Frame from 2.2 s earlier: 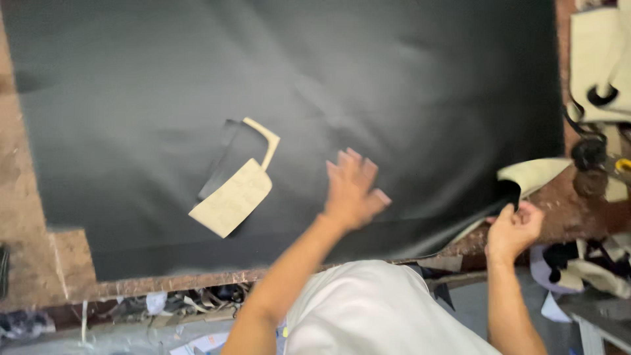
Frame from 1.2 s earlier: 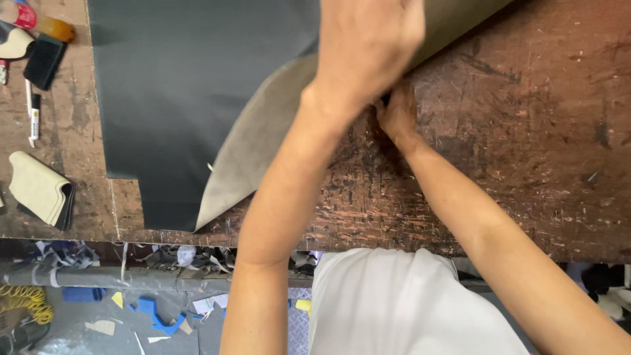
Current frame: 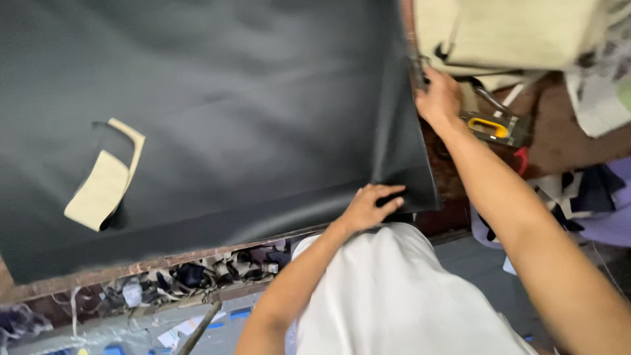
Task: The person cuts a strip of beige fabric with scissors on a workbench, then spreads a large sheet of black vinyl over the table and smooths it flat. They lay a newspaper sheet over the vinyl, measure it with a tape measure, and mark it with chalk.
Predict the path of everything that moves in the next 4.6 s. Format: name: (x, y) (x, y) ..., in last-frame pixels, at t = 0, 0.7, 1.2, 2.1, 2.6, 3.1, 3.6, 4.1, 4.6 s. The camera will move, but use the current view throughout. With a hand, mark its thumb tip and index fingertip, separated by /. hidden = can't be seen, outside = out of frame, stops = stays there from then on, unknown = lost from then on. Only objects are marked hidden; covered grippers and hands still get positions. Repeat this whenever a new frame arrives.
large black vinyl sheet: (217, 123) (220, 105) stops
steel open-end wrench: (418, 73) (520, 147) (552, 117) stops
newspaper sheet: (603, 84) (603, 84) (603, 84) (603, 84) (603, 84) (603, 84) (619, 72) (613, 74) (624, 75)
left hand: (397, 202)/(398, 186) (389, 191)/(390, 182) (430, 116)/(417, 100) (446, 111)/(442, 96) (455, 139)/(425, 113) (452, 117)/(430, 97) (438, 120)/(427, 107) (438, 134)/(429, 119) (504, 124)/(497, 106)
right hand: (415, 87)/(422, 60) (507, 144)/(513, 126) (541, 135)/(553, 114) (563, 96)/(564, 85) (561, 96)/(558, 86) (559, 104)/(555, 93) (575, 127)/(614, 103) (625, 126)/(626, 125) outside

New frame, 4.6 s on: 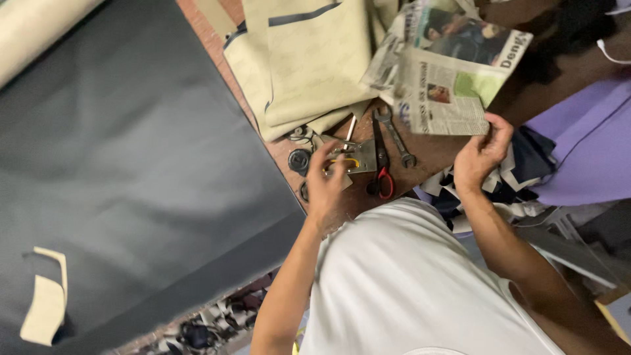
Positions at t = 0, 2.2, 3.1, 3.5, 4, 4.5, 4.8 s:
newspaper sheet: (454, 71) (28, 200) (209, 214) (216, 214) (163, 202) (176, 183) (135, 191)
left hand: (342, 159)/(334, 143) outside (221, 260)/(197, 244) (245, 265)/(219, 233) (219, 205)/(182, 192) (202, 231)/(202, 205) (167, 226)/(163, 208)

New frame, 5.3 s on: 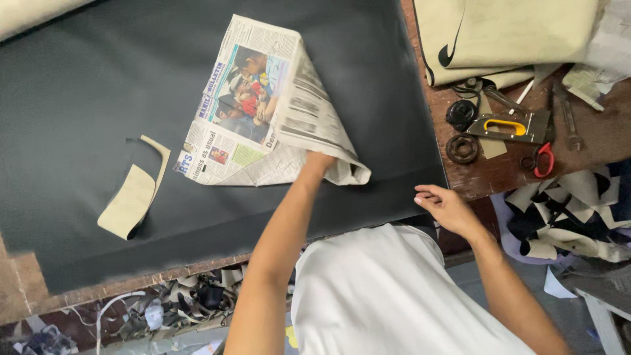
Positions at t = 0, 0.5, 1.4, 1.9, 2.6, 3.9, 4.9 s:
newspaper sheet: (266, 108) (324, 104) (320, 131) (324, 129) (323, 138) (323, 136) (322, 131)
left hand: (353, 136)/(339, 110) (360, 190)/(371, 155) (291, 220)/(263, 207) (331, 209)/(313, 188) (342, 221)/(317, 193) stops
right hand: (418, 200)/(416, 191) (450, 158)/(450, 150) (392, 199)/(395, 166) (403, 183)/(407, 149) (416, 187)/(427, 165) (423, 186)/(430, 161) (421, 183)/(428, 162)

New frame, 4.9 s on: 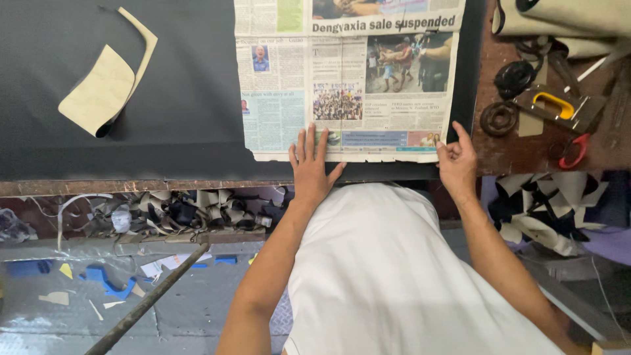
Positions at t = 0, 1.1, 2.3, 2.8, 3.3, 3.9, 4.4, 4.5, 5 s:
newspaper sheet: (347, 57) (347, 58) (284, 55) (266, 92) (317, 25) (352, 68) (356, 77) (350, 77) (327, 81)
left hand: (344, 165)/(325, 130) (343, 165)/(325, 130) (348, 161)/(354, 150) (243, 107)/(267, 86) outside (381, 90)/(375, 49) (400, 124)/(396, 62) (396, 121)/(396, 58) (402, 114)/(406, 78)
right hand: (438, 145)/(453, 123) (438, 146)/(454, 123) (394, 91)/(379, 39) (354, 144)/(343, 128) (411, 94)/(404, 87) (436, 89)/(433, 88) (459, 140)/(461, 124) (459, 150)/(461, 133) (476, 130)/(466, 121)

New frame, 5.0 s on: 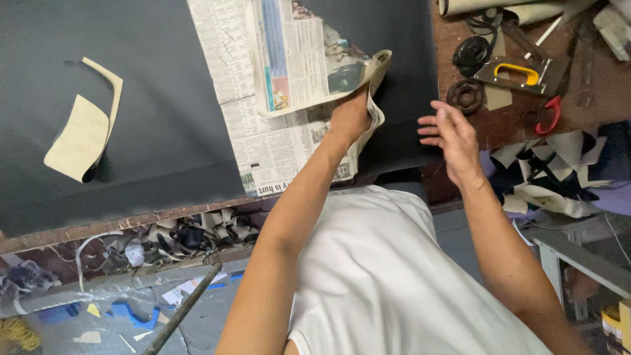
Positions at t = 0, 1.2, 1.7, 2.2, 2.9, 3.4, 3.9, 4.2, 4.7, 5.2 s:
newspaper sheet: (291, 89) (310, 85) (311, 92) (307, 94) (310, 96) (311, 96) (305, 93) (301, 93) stops
rusty metal ring weight: (464, 96) (464, 96) (464, 96) (464, 96) (464, 96) (464, 96) (464, 96) (464, 96) (459, 104) (419, 131)
left hand: (370, 107)/(367, 72) (402, 109)/(391, 66) (400, 119)/(410, 84) (409, 153)/(415, 87) (405, 152)/(416, 87) (406, 153)/(416, 86) (406, 148)/(413, 84) (405, 149)/(412, 83) (407, 149)/(412, 82) (392, 151)/(413, 83)
right hand: (441, 112)/(432, 103) (437, 125)/(449, 115) (416, 144)/(443, 123) (418, 141)/(444, 122) (414, 171)/(426, 147) (416, 173)/(429, 147) (416, 175)/(427, 148) (436, 150)/(458, 127) (433, 114)/(476, 91) (405, 145)/(429, 114)

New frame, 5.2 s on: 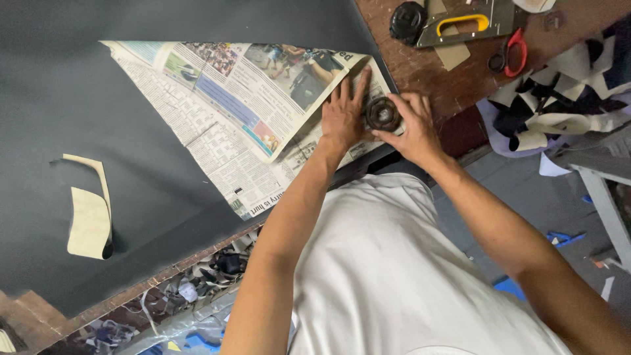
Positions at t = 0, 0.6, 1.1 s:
left hand: (369, 138)/(364, 67) (349, 88)/(350, 50) (349, 58)/(352, 27)
right hand: (376, 132)/(388, 93) (397, 100)/(397, 76) (365, 49)/(360, 45)

